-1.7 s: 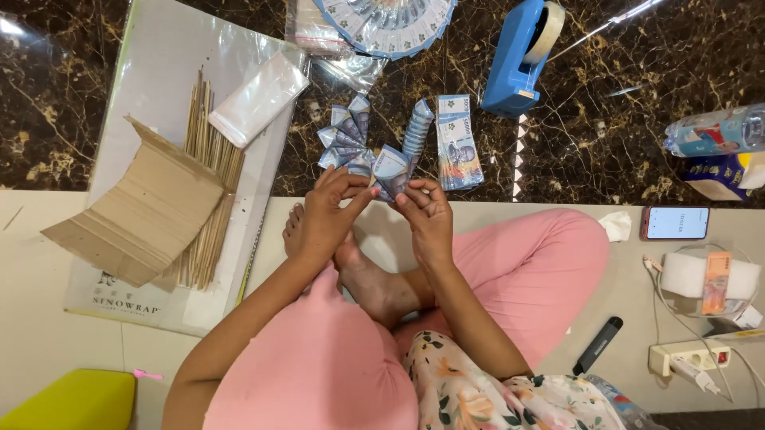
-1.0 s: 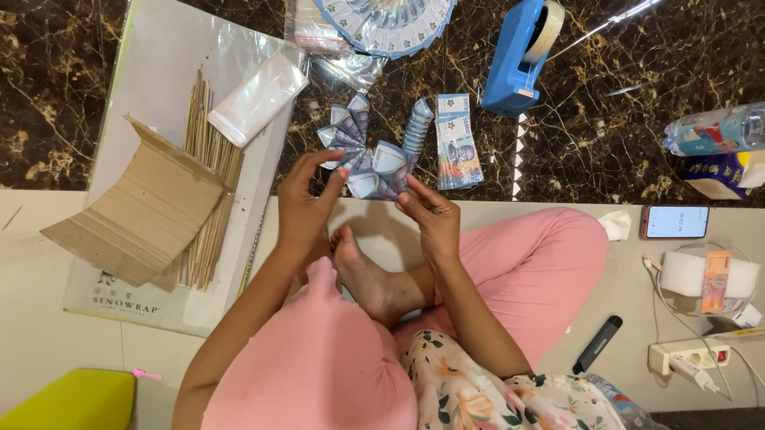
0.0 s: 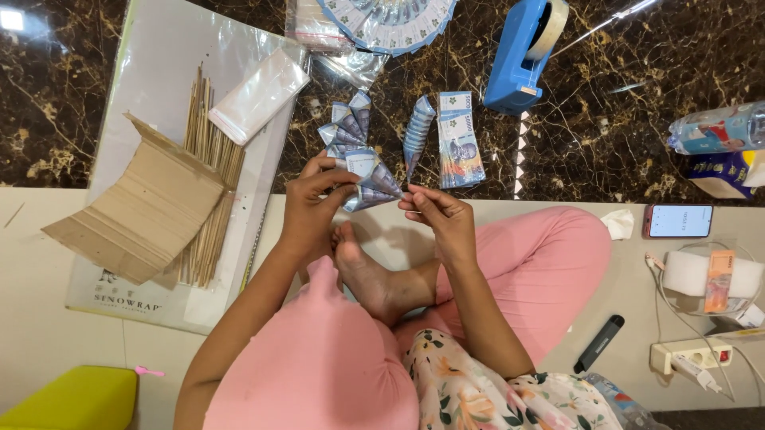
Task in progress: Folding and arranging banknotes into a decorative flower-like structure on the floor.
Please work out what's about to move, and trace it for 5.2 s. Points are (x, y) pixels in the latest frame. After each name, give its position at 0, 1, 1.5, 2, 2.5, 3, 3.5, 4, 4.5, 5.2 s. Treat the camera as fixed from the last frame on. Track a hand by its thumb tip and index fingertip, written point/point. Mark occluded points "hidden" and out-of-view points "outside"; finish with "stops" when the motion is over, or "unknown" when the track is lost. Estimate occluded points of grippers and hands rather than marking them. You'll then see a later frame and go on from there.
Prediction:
left hand: (357, 188)/(355, 182) (365, 185)/(367, 168) (364, 191)/(366, 193) (360, 185)/(359, 189) (353, 178)/(359, 185) (357, 174)/(359, 182) (354, 173)/(359, 185) (355, 173)/(359, 186) (362, 184)/(360, 196) (358, 200)/(371, 203)
right hand: (417, 196)/(413, 187) (407, 200)/(406, 191) (406, 205)/(404, 197) (484, 150)/(482, 150) (538, 75)/(539, 81) (538, 94)/(533, 102) (535, 94)/(539, 98) (440, 158)/(439, 145) (400, 180)/(412, 132) (401, 181)/(406, 145)

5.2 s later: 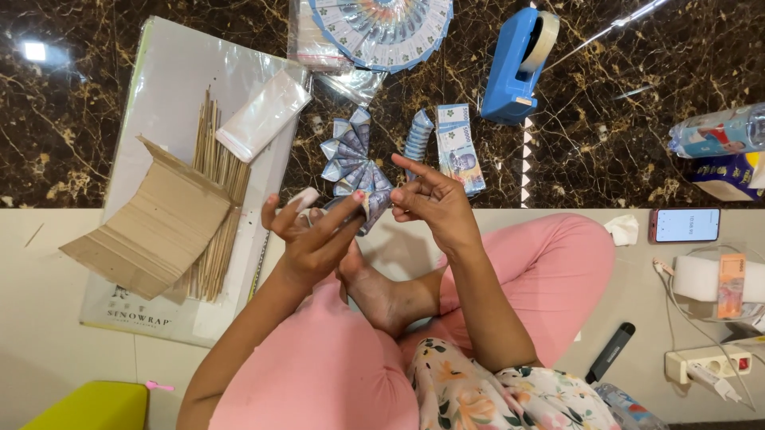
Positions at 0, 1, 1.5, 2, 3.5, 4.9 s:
pair of blue banknote cones: (371, 205) (367, 204) (362, 211) (351, 226) (358, 206) (358, 210)
left hand: (351, 214)/(365, 216) (341, 204)/(346, 213) (342, 214)/(348, 217) (348, 229)/(344, 231) (338, 194)/(352, 205) (369, 212)/(360, 205)
right hand: (395, 194)/(400, 160) (386, 214)/(390, 181) (378, 229)/(384, 198) (376, 228)/(377, 217) (397, 209)/(399, 197) (393, 208)/(392, 194)

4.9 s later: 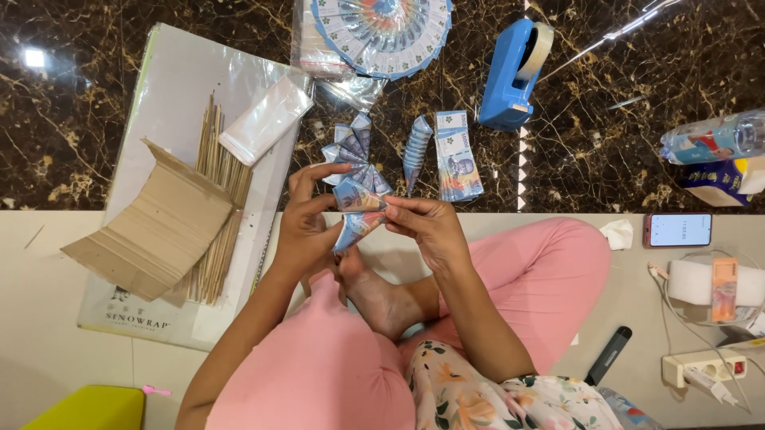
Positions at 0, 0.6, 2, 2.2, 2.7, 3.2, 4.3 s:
pair of blue banknote cones: (357, 213) (357, 214) (355, 222) (354, 222) (352, 222) (341, 216) (345, 215)
left hand: (368, 214)/(359, 207) (365, 216)/(355, 214) (369, 229)/(359, 217) (362, 223)/(355, 224) (358, 223)/(354, 223) (358, 226)/(352, 210) (363, 224)/(351, 211)
right hand: (391, 211)/(391, 198) (392, 212)/(392, 199) (389, 218)/(389, 205) (390, 220)/(389, 206) (391, 220)/(387, 207) (523, 145)/(517, 142) (524, 118)/(522, 124)

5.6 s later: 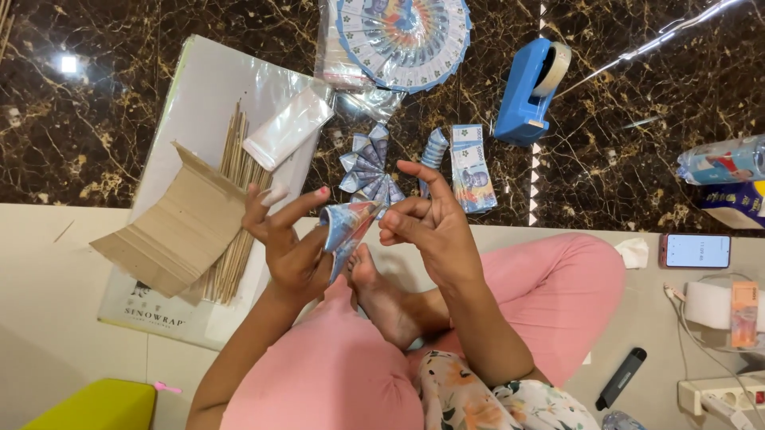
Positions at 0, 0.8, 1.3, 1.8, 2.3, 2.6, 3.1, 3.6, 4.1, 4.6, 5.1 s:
pair of blue banknote cones: (348, 229) (364, 250) (362, 256) (349, 247) (317, 231) (324, 231) (329, 225) (332, 222) (375, 230) (402, 152) (398, 148)
left hand: (339, 222)/(345, 232) (343, 238)/(358, 254) (342, 253)/(354, 258) (338, 246)/(342, 253) (344, 243)/(327, 221) (352, 247)/(342, 219) (355, 238)/(346, 213) (360, 238)/(351, 213) (360, 232)/(361, 227) (355, 229)/(359, 220) (370, 223)/(368, 197)
right hand: (390, 215)/(404, 165) (389, 221)/(394, 182) (387, 225)/(375, 203) (377, 216)/(363, 208) (346, 257)/(364, 193) (356, 244)/(365, 206) (353, 246)/(364, 204) (358, 243)/(368, 207) (391, 244)/(393, 230) (403, 177)/(409, 174) (419, 204)/(423, 189)

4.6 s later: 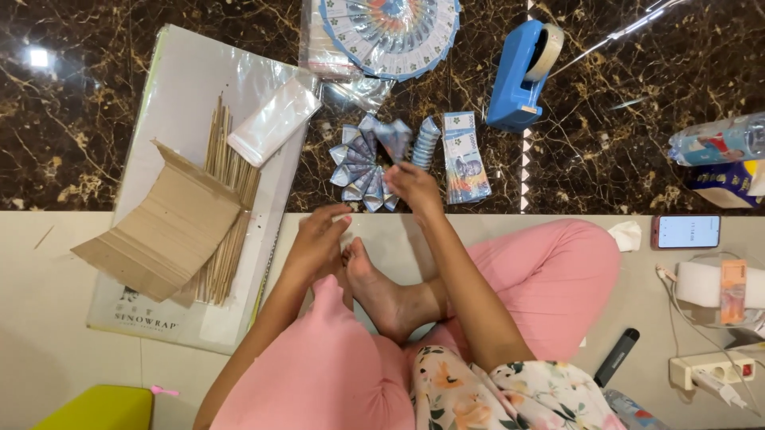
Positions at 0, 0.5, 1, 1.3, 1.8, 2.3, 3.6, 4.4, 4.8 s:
pair of blue banknote cones: (393, 141) (390, 138) (380, 142) (370, 145) (366, 151) (377, 154) (352, 166) (357, 172) (356, 173)
fan of blue banknote cones: (361, 166) (361, 166) (363, 181) (372, 180) (376, 187) (387, 191) stops
left hand: (349, 222)/(352, 212) (364, 215)/(360, 189) (357, 153)/(353, 133) (361, 160)/(356, 141) (352, 159)/(353, 143) (354, 166)/(362, 154) (341, 189)/(342, 181) (346, 191)/(347, 190) (346, 192)/(348, 188)
right hand: (395, 167)/(401, 164) (412, 194)/(416, 179) (387, 152)/(382, 132) (379, 153)/(373, 140) (377, 157)/(368, 142) (479, 136)/(485, 118) (542, 99)/(541, 101) (537, 117)/(536, 122) (535, 127)/(536, 129)

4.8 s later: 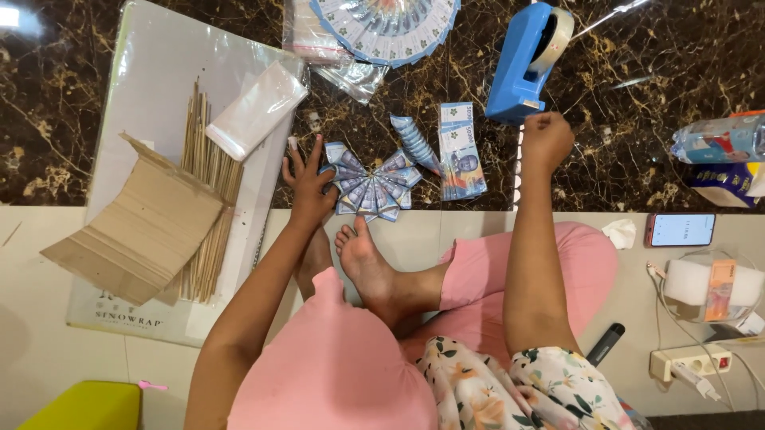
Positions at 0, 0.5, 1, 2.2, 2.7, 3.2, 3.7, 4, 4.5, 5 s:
pair of blue banknote cones: (343, 164) (344, 163) (342, 162) (342, 161) (339, 162) (339, 166) (356, 174) (355, 176) (360, 184) (377, 188)
fan of blue banknote cones: (377, 189) (369, 190) (366, 190) (364, 192) (364, 192) (370, 194) (379, 203) (378, 207) (382, 208) (408, 203)
left hand: (333, 184)/(334, 181) (332, 184)/(333, 178) (330, 184)/(333, 179) (330, 185)/(332, 180) (329, 182)/(331, 180) (342, 170)/(343, 180) (356, 176)/(360, 189) (359, 178)/(362, 192) (363, 182)/(362, 195) (361, 207)/(346, 192)
right hand: (531, 118)/(532, 121) (370, 184)/(372, 175) (363, 176)/(372, 170) (357, 185)/(366, 185) (355, 186)/(359, 156) (383, 192)/(386, 177) (391, 208)/(389, 196) (390, 215)/(396, 211) (389, 220)/(393, 211) (408, 193)/(405, 186)

